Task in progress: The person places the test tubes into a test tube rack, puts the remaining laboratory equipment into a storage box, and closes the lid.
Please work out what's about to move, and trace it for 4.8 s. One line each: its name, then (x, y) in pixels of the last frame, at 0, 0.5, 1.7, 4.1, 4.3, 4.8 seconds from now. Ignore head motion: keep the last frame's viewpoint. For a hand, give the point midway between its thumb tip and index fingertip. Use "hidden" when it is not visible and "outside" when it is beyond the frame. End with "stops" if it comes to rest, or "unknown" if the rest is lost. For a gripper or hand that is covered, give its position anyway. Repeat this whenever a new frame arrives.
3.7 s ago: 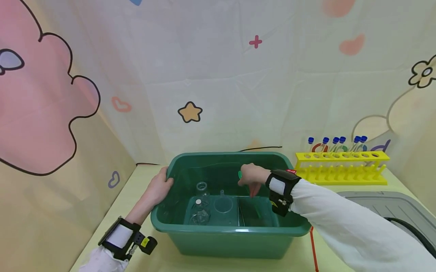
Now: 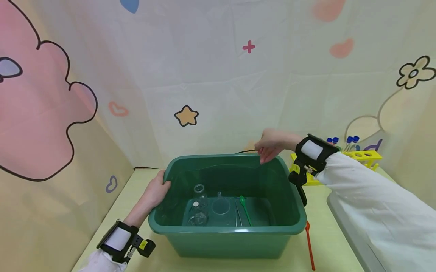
red plastic spoon: (310, 245) (310, 245) (310, 245) (313, 221) (315, 209) (311, 175)
right hand: (257, 151) (284, 144) (307, 190) (303, 202) (305, 191) (303, 161)

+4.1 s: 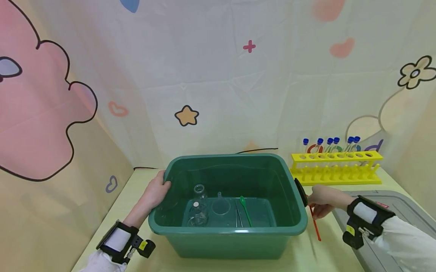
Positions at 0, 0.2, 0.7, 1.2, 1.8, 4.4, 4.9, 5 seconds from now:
red plastic spoon: (315, 222) (317, 210) (313, 174) (280, 168) (253, 191) hidden (251, 211) (251, 211)
right hand: (304, 202) (306, 191) (304, 162) (274, 156) (249, 173) unknown

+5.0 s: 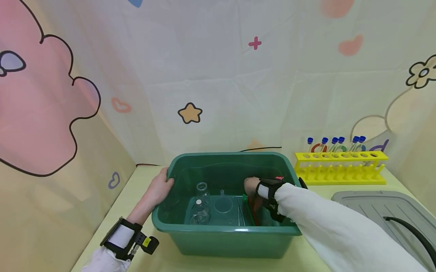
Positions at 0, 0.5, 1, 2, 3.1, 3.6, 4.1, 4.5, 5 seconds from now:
clear plastic syringe: hidden hidden hidden hidden hidden hidden (325, 270) (328, 262) (337, 221)

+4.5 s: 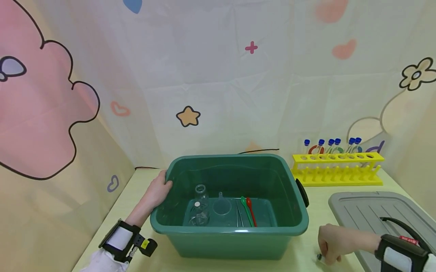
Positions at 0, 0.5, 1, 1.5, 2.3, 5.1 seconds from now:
clear plastic syringe: (326, 263) (333, 221) (303, 193) (273, 163) (248, 186) (261, 213)
right hand: (321, 250) (318, 208) unknown

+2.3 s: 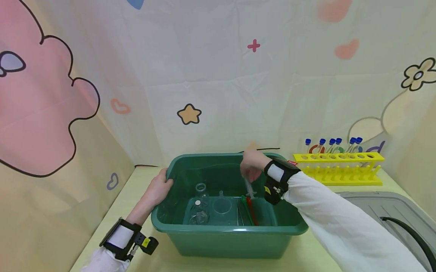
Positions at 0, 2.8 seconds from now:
clear plastic syringe: (249, 185) (262, 212)
right hand: (245, 172) (253, 187)

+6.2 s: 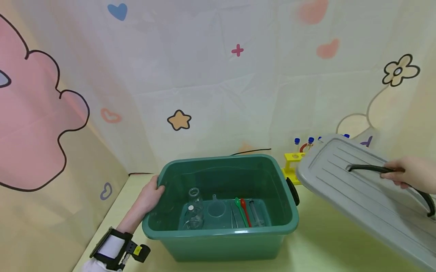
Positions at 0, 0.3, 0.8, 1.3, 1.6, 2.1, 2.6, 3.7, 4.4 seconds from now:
gray box lid with black handle: (378, 198) (348, 178) (286, 166) (240, 177) (227, 186) (219, 195) (220, 196) (220, 197) (233, 196)
green plastic storage box: (221, 209) (221, 209) (221, 209) (221, 209) (221, 209) (221, 209) (221, 209) (222, 249) (234, 249)
left hand: (169, 178) (169, 178) (171, 176) (166, 175) (165, 174) (164, 175) (167, 175) (169, 175) (179, 176)
right hand: (372, 176) (335, 150) (279, 143) (234, 158) (221, 166) (212, 175) (219, 170) (273, 166) (282, 169)

